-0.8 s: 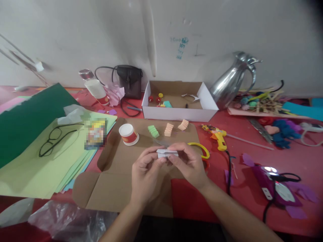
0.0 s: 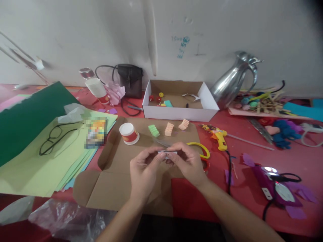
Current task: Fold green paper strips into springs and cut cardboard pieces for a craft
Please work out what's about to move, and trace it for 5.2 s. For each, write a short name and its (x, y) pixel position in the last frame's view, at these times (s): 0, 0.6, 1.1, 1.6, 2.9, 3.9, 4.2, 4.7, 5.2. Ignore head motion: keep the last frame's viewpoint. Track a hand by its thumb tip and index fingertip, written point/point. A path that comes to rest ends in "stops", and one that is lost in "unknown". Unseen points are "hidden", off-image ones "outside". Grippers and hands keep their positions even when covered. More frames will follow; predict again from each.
small cardboard piece: (168, 153) (168, 155) (166, 154) (168, 154) (164, 157) (177, 174) (169, 175) (113, 172) (65, 170)
red and yellow scissors: (197, 151) (197, 151) (197, 151) (197, 151) (197, 151) (197, 151) (197, 151) (182, 153) (183, 152)
left hand: (164, 154)/(163, 150) (164, 155)/(165, 153) (162, 153)/(161, 149) (162, 151)/(161, 152) (159, 150)/(160, 151) (170, 186)/(172, 159) (165, 182)/(168, 163) unknown
right hand: (168, 155)/(169, 152) (168, 157)/(167, 155) (167, 156)/(164, 150) (166, 158)/(166, 152) (162, 160)/(160, 154) (177, 155)/(176, 162) (173, 164)/(171, 160) (195, 161)/(188, 155) (205, 161)/(189, 148)

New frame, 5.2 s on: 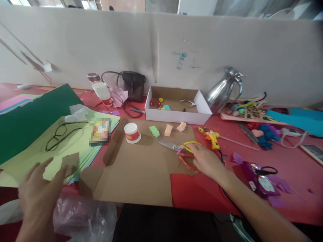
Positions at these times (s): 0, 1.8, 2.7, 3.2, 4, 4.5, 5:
red and yellow scissors: (182, 150) hidden hidden (202, 172) (191, 174) (182, 172) hidden
large brown cardboard sheet: (144, 161) (148, 161) (148, 158) (149, 157) (145, 155) stops
left hand: (73, 166)/(61, 163) (154, 199)/(154, 202) (155, 201)/(154, 206) (156, 201)/(152, 203) (154, 201)/(151, 204) (155, 203)/(155, 201) (154, 204)/(155, 205)

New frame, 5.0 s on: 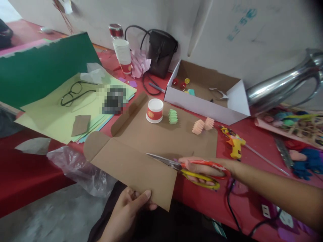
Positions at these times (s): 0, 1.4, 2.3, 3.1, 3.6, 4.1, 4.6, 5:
red and yellow scissors: hidden (164, 161) hidden (155, 154) (154, 150) (148, 149) (143, 149) (142, 148)
large brown cardboard sheet: (159, 143) (146, 140) (143, 136) (142, 133) (140, 130) (139, 130) (141, 131) (142, 131)
left hand: (153, 189)/(153, 189) (130, 178)/(134, 177) (128, 177)/(133, 174) (128, 179)/(132, 178) (125, 173)/(130, 171) (125, 175)/(130, 176) (126, 176)/(133, 173) (124, 173)/(131, 169)

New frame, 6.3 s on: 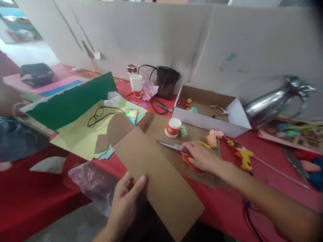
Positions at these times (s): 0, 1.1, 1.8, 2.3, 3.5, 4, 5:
red and yellow scissors: (184, 150) (218, 146) stops
long cardboard strip with rounded tab: (154, 175) (198, 128) (198, 129) (200, 123) (210, 125) (200, 119) (194, 128)
left hand: (146, 177)/(144, 170) (198, 133)/(195, 123) (199, 139)/(194, 128) (200, 143)/(196, 132) (205, 148)/(203, 138) (192, 139)/(193, 140) (197, 146)/(191, 137)
right hand: (184, 156)/(183, 149) (195, 168)/(189, 156) (199, 170)/(189, 160) (202, 164)/(192, 158) (205, 145)/(205, 151) (204, 148)/(205, 145) (208, 155)/(204, 167)

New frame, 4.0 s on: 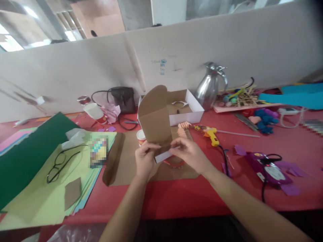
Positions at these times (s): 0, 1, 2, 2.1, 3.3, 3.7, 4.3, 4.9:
long cardboard strip with rounded tab: (156, 126) (153, 138) (152, 138) (149, 140) (148, 140) (138, 135) (146, 138) (150, 142)
left hand: (158, 147)/(158, 148) (161, 153)/(155, 146) (157, 153)/(154, 145) (153, 149)/(153, 143) (152, 160)/(146, 150) (139, 149)/(140, 150) (150, 152)/(150, 153) (161, 152)/(158, 153)
right hand: (169, 151)/(171, 147) (172, 157)/(175, 169) (167, 158)/(164, 145) (168, 167)/(162, 144) (160, 165)/(170, 160) unknown

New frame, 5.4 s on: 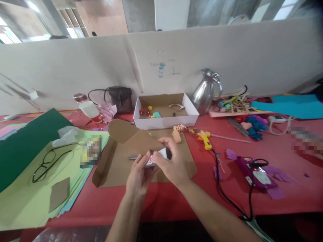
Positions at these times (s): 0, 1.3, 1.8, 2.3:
long cardboard strip with rounded tab: (140, 143) (146, 138) (157, 138) (153, 136)
left hand: (150, 153)/(148, 152) (153, 151)/(149, 148) (157, 145)/(149, 145) (155, 146)/(151, 146)
right hand: (156, 153)/(159, 142) (158, 150)/(164, 149) (164, 146)/(172, 149) (163, 146)/(170, 149)

